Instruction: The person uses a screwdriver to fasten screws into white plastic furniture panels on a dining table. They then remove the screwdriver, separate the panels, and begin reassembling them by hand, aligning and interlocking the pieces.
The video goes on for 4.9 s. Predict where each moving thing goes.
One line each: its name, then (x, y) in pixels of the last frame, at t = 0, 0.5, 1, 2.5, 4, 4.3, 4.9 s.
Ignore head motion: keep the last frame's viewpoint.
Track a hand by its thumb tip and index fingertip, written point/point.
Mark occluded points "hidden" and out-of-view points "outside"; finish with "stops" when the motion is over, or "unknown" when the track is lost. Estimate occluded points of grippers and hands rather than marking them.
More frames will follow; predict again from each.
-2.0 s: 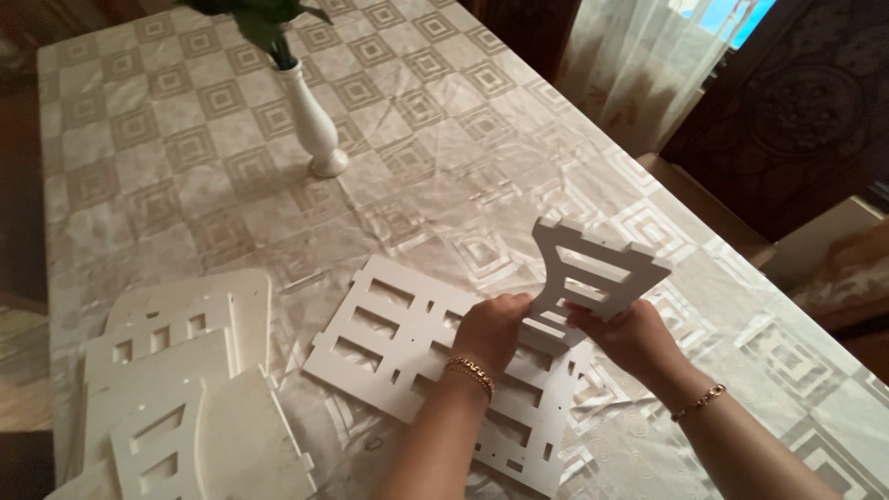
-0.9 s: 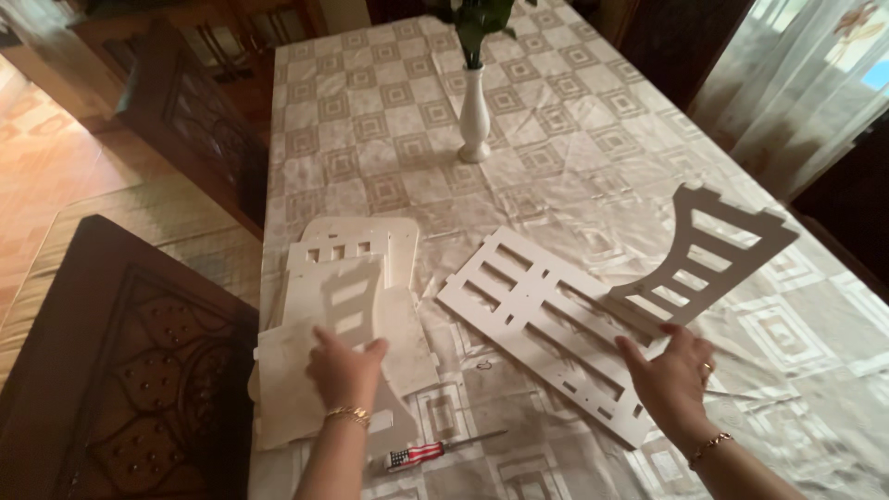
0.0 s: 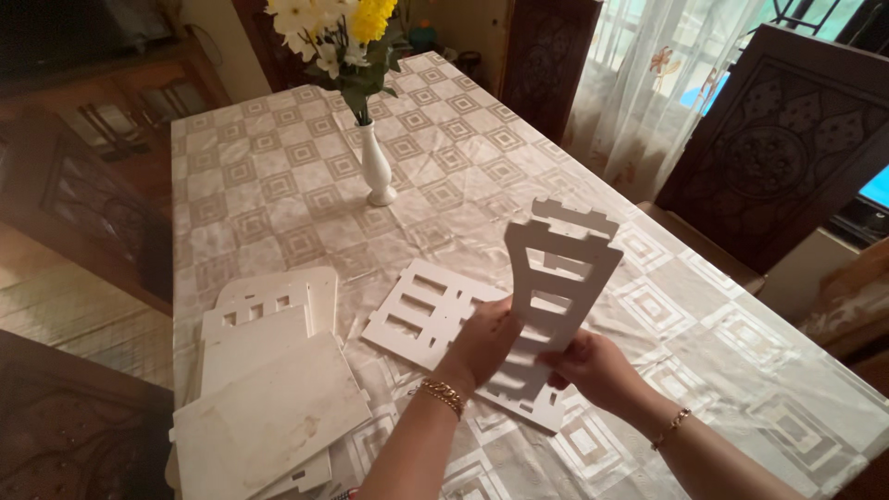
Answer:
white curved ladder-cut panel: (547, 308) (532, 342) (536, 355) (535, 363) (424, 369) stops
stained solid white panel: (271, 417) (271, 417) (271, 417) (271, 417) (282, 407) (269, 371) (464, 212)
left hand: (526, 306)/(539, 302) (500, 371)/(512, 356) (499, 367)/(512, 376) (495, 387)/(501, 374) (204, 481)/(208, 496) (163, 439)/(176, 436) (183, 354)/(233, 349)
right hand: (542, 359)/(540, 361) (543, 378)/(548, 376) (543, 396)/(551, 394) (539, 403)/(551, 404) (438, 467)/(447, 452) outside/(424, 495) (522, 177)/(537, 179)

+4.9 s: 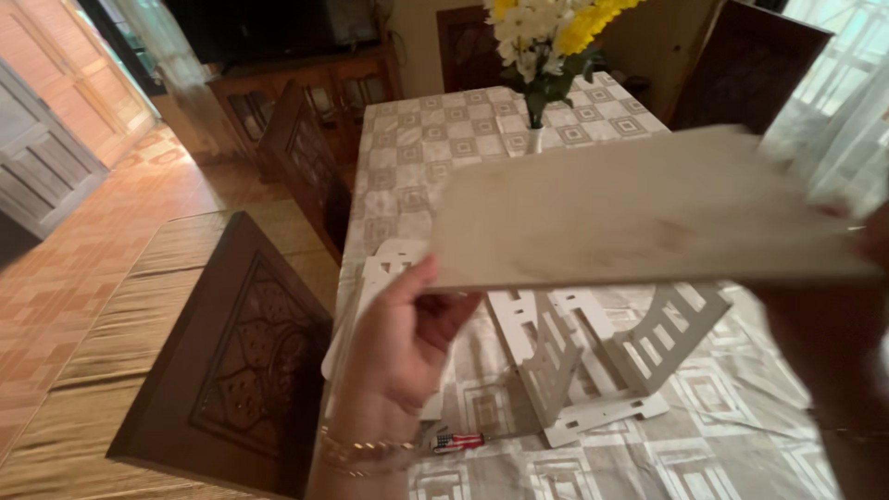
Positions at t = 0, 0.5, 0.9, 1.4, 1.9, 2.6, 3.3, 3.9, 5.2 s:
stained solid white panel: (639, 215) (791, 276) (761, 356) (704, 443) (682, 429) (713, 415) (646, 381) (621, 375) (607, 360)
left hand: (427, 252)/(453, 261) (624, 321)/(603, 253) (621, 384)/(625, 378) (597, 480)/(595, 458) (572, 457)/(570, 438) (585, 495)/(579, 466) (553, 465)/(550, 445) (569, 420)/(538, 396) (567, 353)/(549, 322)
right hand: (716, 191)/(731, 196) outside unknown

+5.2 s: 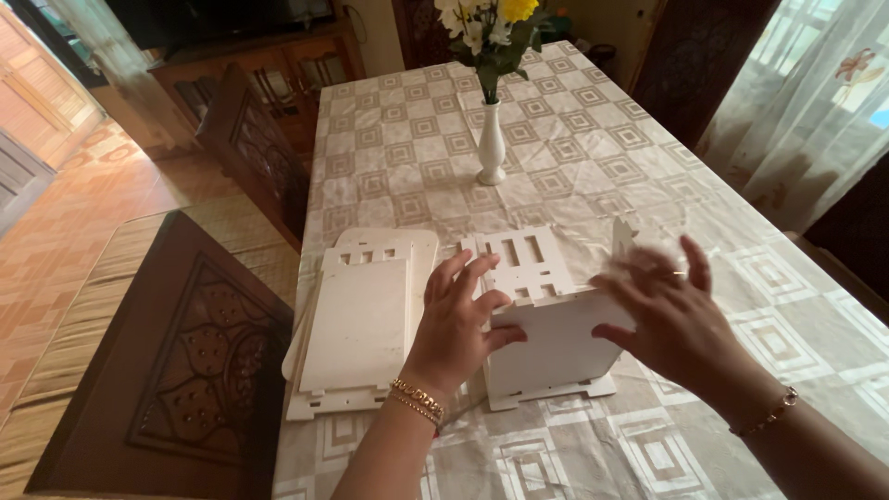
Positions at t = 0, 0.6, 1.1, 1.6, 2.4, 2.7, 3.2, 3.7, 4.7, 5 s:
stained solid white panel: (558, 344) (555, 355) (561, 376) (568, 384) (590, 429) (596, 439) (594, 431) (572, 384) (558, 328) (558, 326)
left hand: (522, 338)/(501, 307) (531, 358)/(497, 343) (528, 367)/(521, 376) (554, 405)/(525, 389) (538, 470)/(535, 473) (539, 494)/(545, 491) (537, 482)/(541, 477) (545, 402)/(524, 392) (527, 306)/(531, 285) (530, 311)/(533, 293)
right hand: (595, 326)/(598, 281) (603, 339)/(583, 316) (624, 375)/(605, 352) (628, 390)/(618, 363) (652, 484)/(646, 449) (664, 493)/(659, 467) (661, 491)/(662, 472) (616, 395)/(633, 371) (589, 277)/(582, 279) (590, 279)/(588, 289)

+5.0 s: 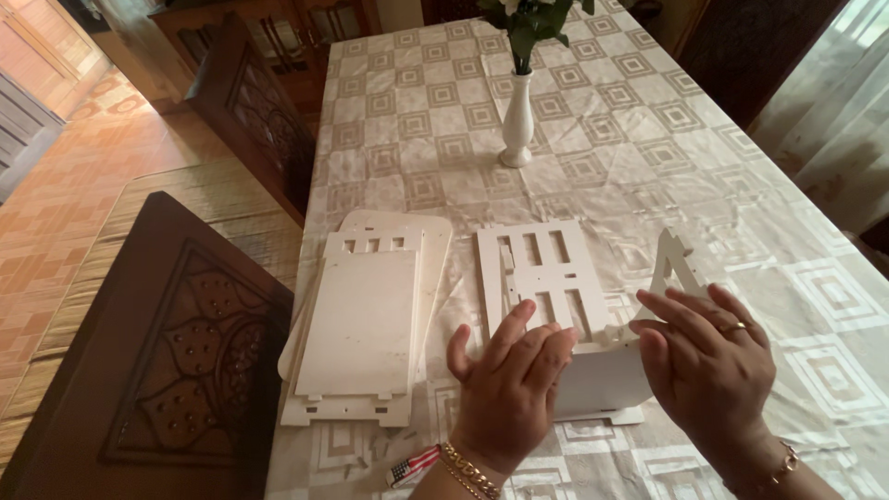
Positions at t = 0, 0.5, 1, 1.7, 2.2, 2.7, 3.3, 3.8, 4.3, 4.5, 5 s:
white slotted side panel: (547, 300) (547, 300) (547, 300) (547, 300) (548, 310) (546, 278) (582, 271) (599, 269) (605, 279) (601, 283) (596, 283)
white curved ladder-cut panel: (670, 274) (670, 274) (670, 274) (683, 305) (677, 305) (708, 317) (735, 326) (755, 341) (764, 378) stops
white curved ladder-cut panel: (508, 278) (508, 278) (508, 278) (508, 278) (504, 334) (647, 296) (761, 316) (788, 334) (825, 340) (820, 342) (811, 338)
stained solid white panel: (600, 378) (624, 388) (628, 388) (596, 386) (590, 380) (678, 360) (755, 387) (764, 397) (747, 406) (752, 408) (761, 409)
left hand: (567, 357)/(572, 334) (565, 358)/(569, 337) (571, 353)/(584, 322) (517, 412)/(496, 380) (513, 420)/(507, 402) (512, 380)/(524, 342) (621, 352)/(593, 322) (632, 351)/(631, 358) (629, 390)/(623, 369) (628, 390)/(617, 378) (616, 387)/(608, 381)
right hand: (646, 323)/(640, 332) (784, 328)/(771, 240) (695, 323)/(698, 254) (647, 368)/(683, 349) (652, 362)/(674, 339) (795, 364)/(796, 340) (808, 407)/(804, 401) (786, 419)/(799, 405) (824, 418)/(817, 425) (829, 415)/(826, 419) (832, 422)/(837, 413)

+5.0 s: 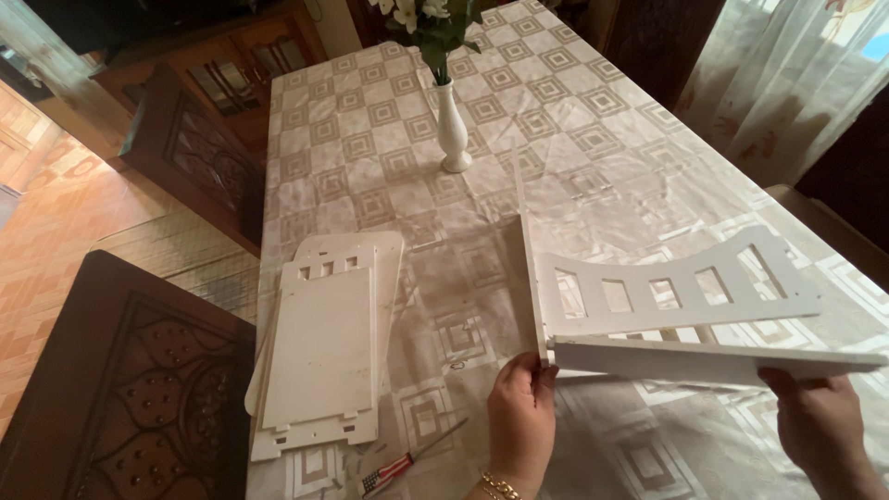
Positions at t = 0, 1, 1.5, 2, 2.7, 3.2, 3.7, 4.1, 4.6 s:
white slotted side panel: (531, 269) (530, 270) (523, 263) (518, 264) (518, 260) (528, 254) (526, 252) (523, 251) (505, 253)
white curved ladder-cut panel: (674, 290) (675, 288) (668, 285) (662, 283) (662, 282) (667, 296) (672, 267) (667, 265) (648, 250)
stained solid white panel: (706, 362) (707, 363) (700, 363) (701, 365) (694, 355) (684, 368) (702, 358) (693, 350) (682, 328)
left hand: (550, 366)/(544, 361) (553, 367)/(544, 359) (547, 365)/(539, 359) (539, 366)/(535, 361) (533, 359)/(528, 356) (533, 334)/(528, 335) (538, 334)/(531, 330) (535, 337)/(529, 331) (523, 342)/(520, 345)
right hand: (766, 363)/(772, 354) (768, 370)/(774, 363) (767, 371)/(774, 362) (766, 373)/(780, 371) (757, 362)/(770, 353) (748, 363)/(759, 354) (780, 362)/(787, 353) (762, 350)/(771, 340) (747, 327)/(771, 316)

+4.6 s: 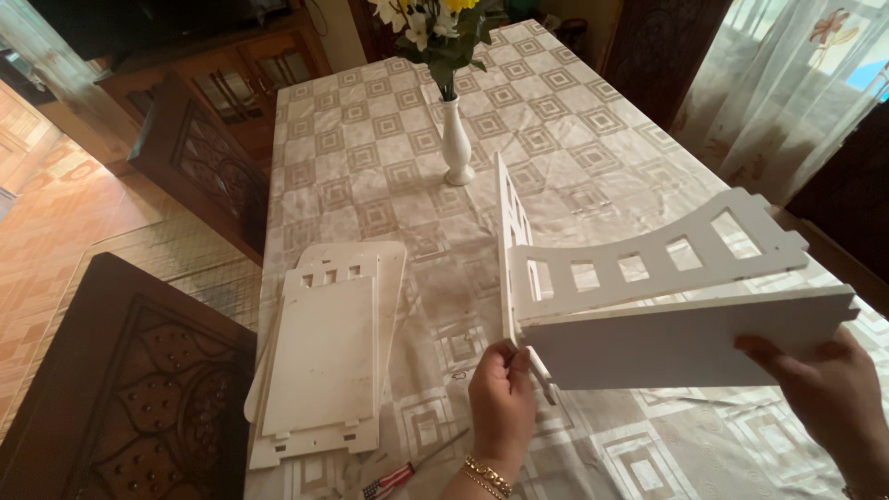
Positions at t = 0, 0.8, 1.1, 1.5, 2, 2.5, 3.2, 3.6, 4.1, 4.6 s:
white slotted side panel: (513, 264) (498, 294) (491, 295) (485, 303) (500, 292) (496, 313) stops
white curved ladder-cut panel: hidden (686, 254) (659, 257) (644, 263) (624, 244) (590, 298) stops
white curved ladder-cut panel: (650, 264) (537, 294) (492, 312) (483, 313) (460, 322) (441, 348) stops
stained solid white panel: (681, 342) (574, 350) (548, 361) (539, 367) (534, 358) (541, 376) stops
solid white tabbed panel: (321, 353) (321, 353) (321, 353) (321, 353) (321, 353) (321, 353) (321, 353) (321, 353) (328, 357) (355, 361)
left hand: (527, 351)/(524, 354) (487, 401)/(497, 397) (485, 409)/(492, 398) (482, 413)/(482, 402) (478, 418)/(484, 430) (443, 395)/(425, 383) (484, 371)/(461, 318) (344, 385)/(303, 368) (306, 411)/(288, 401) (298, 403)/(305, 403)
right hand: (744, 343)/(767, 332) (607, 350)/(650, 309) (560, 363)/(605, 325) (550, 364)/(593, 327) (539, 359)/(550, 305) (568, 317)/(576, 251) (581, 295)/(581, 263) (544, 362)/(550, 301) (396, 392)/(401, 372) (419, 363)/(420, 361)

